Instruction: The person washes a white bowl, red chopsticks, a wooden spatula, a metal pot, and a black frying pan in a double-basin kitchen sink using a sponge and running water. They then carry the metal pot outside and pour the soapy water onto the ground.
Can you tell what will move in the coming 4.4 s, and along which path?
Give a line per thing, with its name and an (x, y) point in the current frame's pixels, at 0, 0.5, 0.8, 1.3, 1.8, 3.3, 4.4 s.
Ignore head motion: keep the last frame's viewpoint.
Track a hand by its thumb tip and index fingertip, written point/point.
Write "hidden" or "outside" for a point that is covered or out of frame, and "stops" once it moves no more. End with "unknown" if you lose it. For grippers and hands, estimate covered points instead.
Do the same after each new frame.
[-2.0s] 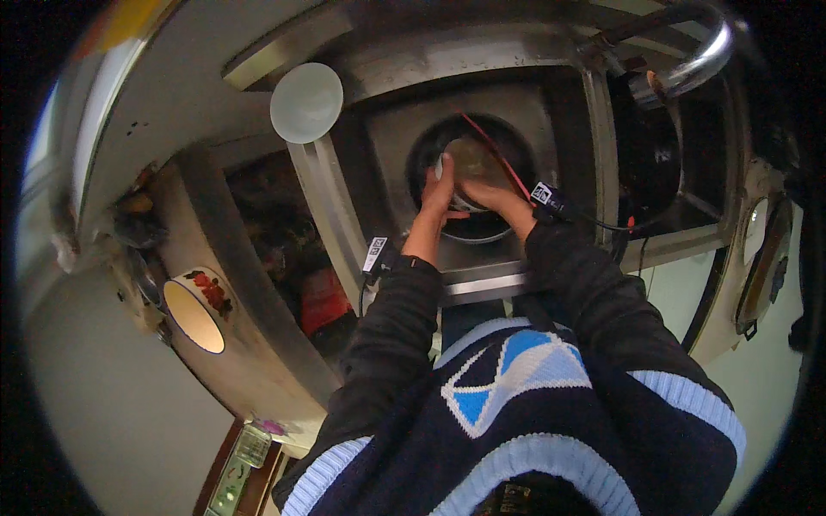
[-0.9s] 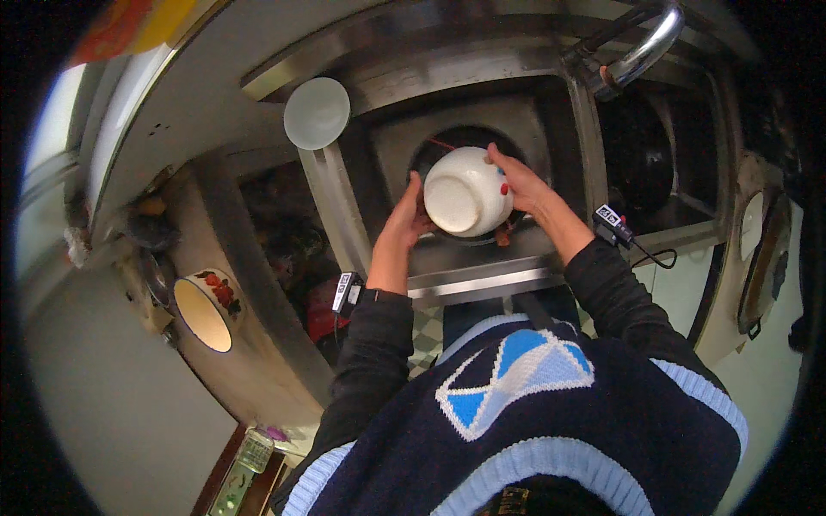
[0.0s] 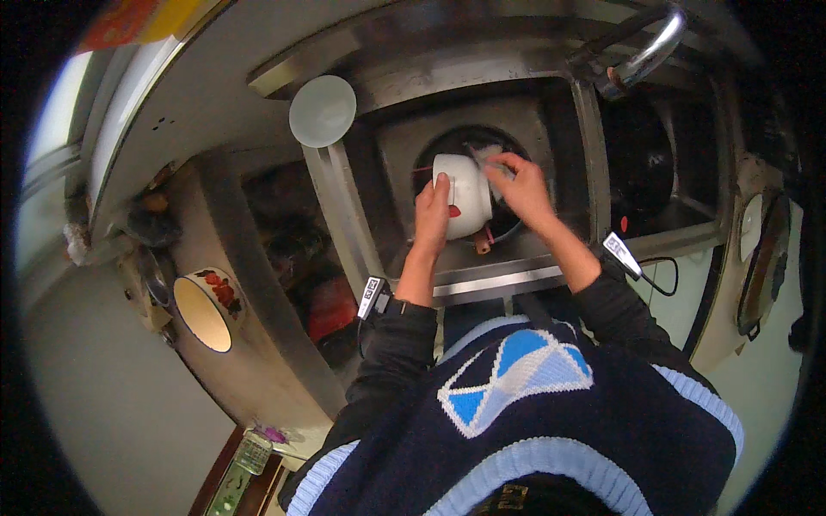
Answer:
white bowl with colored pattern: (462, 196) (501, 235) (489, 196) (499, 185) (507, 195) (555, 288) (489, 197)
gray dishcloth sponge: (488, 161) (465, 176) (528, 183) (523, 181) (516, 184) (463, 152) hidden
left hand: (441, 174)/(454, 176) (472, 177)/(480, 178) (421, 157)/(443, 153) (517, 212)/(514, 194) (497, 192)/(491, 179) (446, 177)/(482, 166) (468, 216)/(455, 220)
right hand: (488, 171)/(490, 163) (459, 172)/(451, 170) (507, 126)/(474, 138) (523, 142)/(493, 147) (520, 144)/(487, 146) (492, 188)/(447, 179) (485, 185)/(470, 168)

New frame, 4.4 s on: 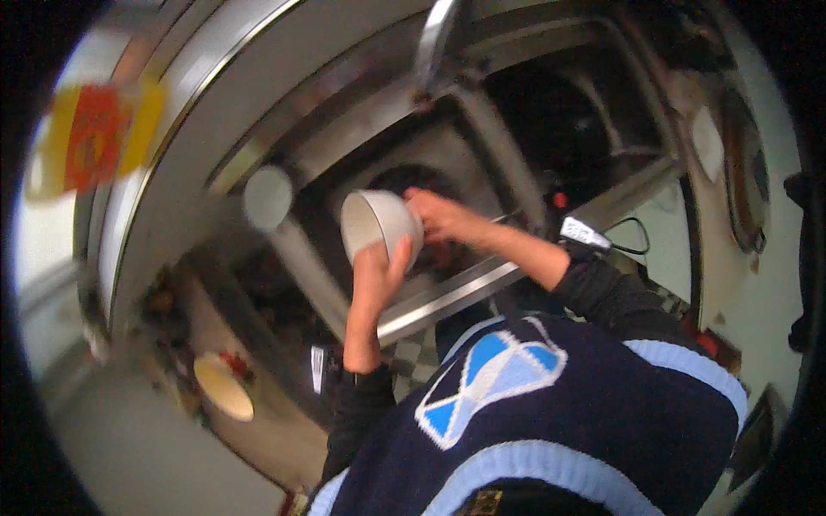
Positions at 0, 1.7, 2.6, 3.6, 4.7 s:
white bowl with colored pattern: (381, 228) (725, 139) (735, 139) stops
wooden spatula: hidden (414, 224) (479, 199) (498, 192) (498, 202)
gray dishcloth sponge: hidden (439, 195) (499, 151) (489, 146) (479, 164)
left hand: (406, 244)/(401, 250) (427, 235)/(424, 237) (488, 233)/(485, 232) (498, 212)/(492, 207) (487, 182)/(494, 178)
right hand: (412, 211)/(406, 197) (726, 147)/(732, 150) (497, 161)/(494, 144) (481, 158)/(479, 150) (485, 158)/(478, 156)

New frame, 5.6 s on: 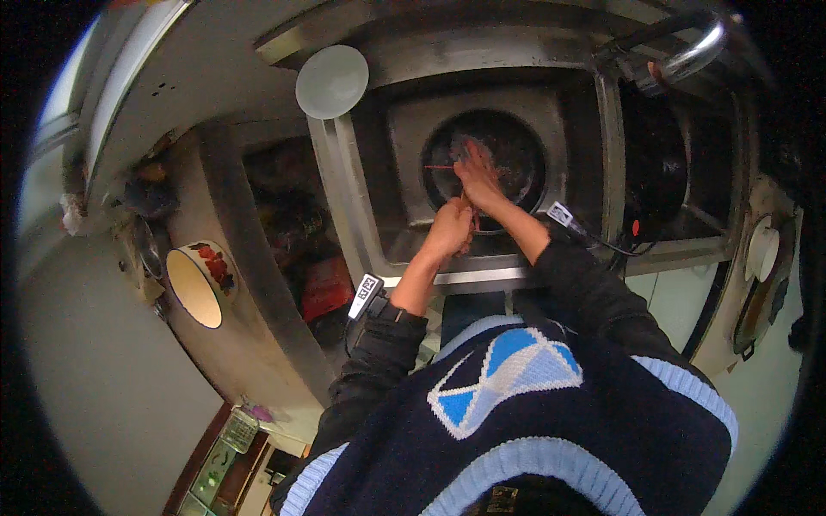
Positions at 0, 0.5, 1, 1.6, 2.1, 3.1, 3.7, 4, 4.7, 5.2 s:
wooden spatula: (465, 199) (474, 181) (485, 196) (483, 176) (483, 177) (421, 127) (767, 234) (755, 257) hidden hidden
red chopsticks: (441, 166) (441, 166) (441, 166) (441, 166) (441, 166) (441, 166) (441, 166) (439, 184) (436, 212) (398, 199)
gray dishcloth sponge: (465, 147) (505, 146) (486, 149) (500, 157) (487, 138) hidden hidden hidden (462, 198) (465, 182)
left hand: (471, 213)/(474, 218) (477, 203)/(479, 207) (481, 222)/(474, 217) (471, 213)/(464, 211) (457, 141)/(455, 148) (387, 92)/(407, 87) (418, 191)/(407, 151) (411, 221)/(393, 195) (413, 219)/(425, 220) (418, 206)/(424, 213)
right hand: (463, 156)/(464, 145) (506, 151)/(501, 149) (480, 145)/(484, 139) (515, 139)/(494, 143) (482, 133)/(485, 142) (460, 178)/(461, 167) (752, 242)/(751, 243) (750, 263)/(749, 263) (503, 205)/(495, 185) (456, 192)/(460, 180)

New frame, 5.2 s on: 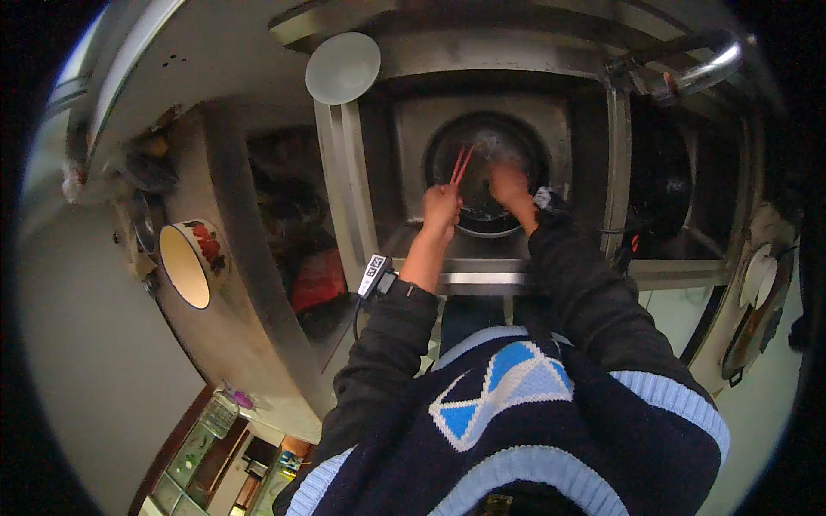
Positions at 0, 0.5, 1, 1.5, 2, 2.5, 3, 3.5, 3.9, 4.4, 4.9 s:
red chopsticks: (458, 173) (480, 184) (473, 163) (467, 139) (310, 95) (322, 90) (312, 160) stops
gray dishcloth sponge: (499, 168) (465, 174) (443, 194) (464, 223) (475, 185) (485, 186) (501, 209) hidden hidden hidden (474, 243)
round metal pot: (488, 173) (488, 173) (488, 173) (488, 173) (488, 173) (488, 173) (488, 173) (531, 216) (533, 214) (532, 215) (535, 208)
left hand: (453, 186)/(458, 193) (468, 202)/(472, 217) (420, 184)/(432, 186) (468, 142)/(470, 152) (324, 93)/(329, 75) (336, 90)/(343, 62) (461, 201)/(444, 185) (471, 204)/(468, 198) (473, 204)/(467, 197) (472, 202)/(469, 196) (481, 192)/(470, 191)
right hand: (488, 176)/(491, 165) (481, 151)/(482, 155) (457, 182)/(455, 187) (464, 222)/(462, 216) (465, 199)/(472, 197) (471, 213)/(469, 192) (499, 233)/(489, 214) (539, 215)/(536, 197) (527, 243)/(514, 219) (524, 241)/(531, 217) (482, 248)/(484, 235)

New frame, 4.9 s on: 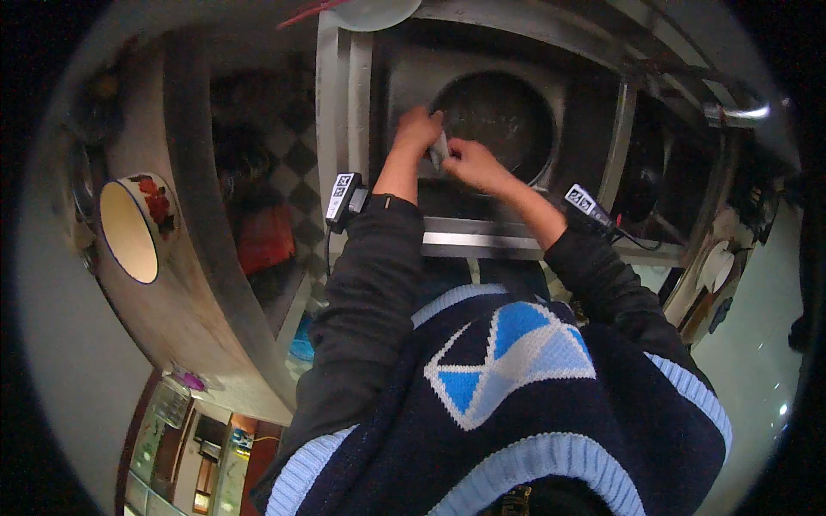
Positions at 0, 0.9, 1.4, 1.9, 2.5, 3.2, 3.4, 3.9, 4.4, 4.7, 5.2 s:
gray dishcloth sponge: (439, 151) (522, 163) (508, 170) (494, 178) (526, 148) (519, 157) (534, 123) (466, 162) (505, 161) (527, 160) (492, 64)
left hand: (440, 114)/(429, 116) (436, 117)/(424, 112) (425, 128)/(414, 114) (437, 128)/(416, 120) (424, 124)/(409, 108) (427, 131)/(418, 116) (429, 129)/(416, 114) (438, 125)/(421, 103) (434, 130)/(423, 103) (446, 128)/(435, 107) (448, 117)/(436, 107)
right hand: (444, 160)/(445, 151) (527, 166)/(521, 156) (438, 180)/(430, 152) (500, 186)/(491, 174) (527, 146)/(518, 139) (517, 162)/(503, 152) (536, 125)/(526, 113) (452, 181)/(460, 174) (491, 93)/(467, 84) (516, 155)/(514, 123) (466, 79)/(479, 74)

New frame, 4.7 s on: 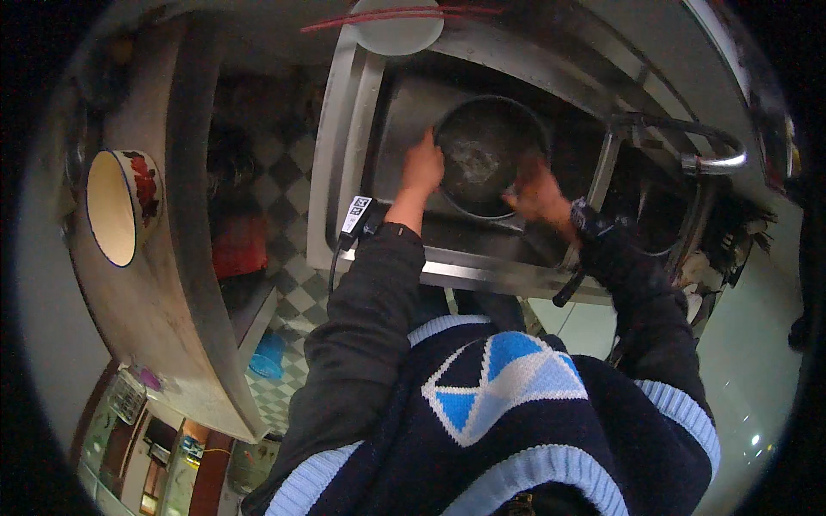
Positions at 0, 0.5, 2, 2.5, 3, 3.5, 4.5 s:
gray dishcloth sponge: (514, 193) (492, 97) hidden hidden hidden hidden hidden
left hand: (439, 152)/(431, 131) (443, 142)/(432, 131) (435, 157)/(430, 147) (432, 157)/(427, 154) stops
right hand: (503, 187)/(506, 156) (465, 109)/(478, 106) (512, 151)/(504, 135) (451, 185)/(448, 174) (487, 205)/(470, 176) (482, 181)/(472, 158) (464, 171)/(460, 159)

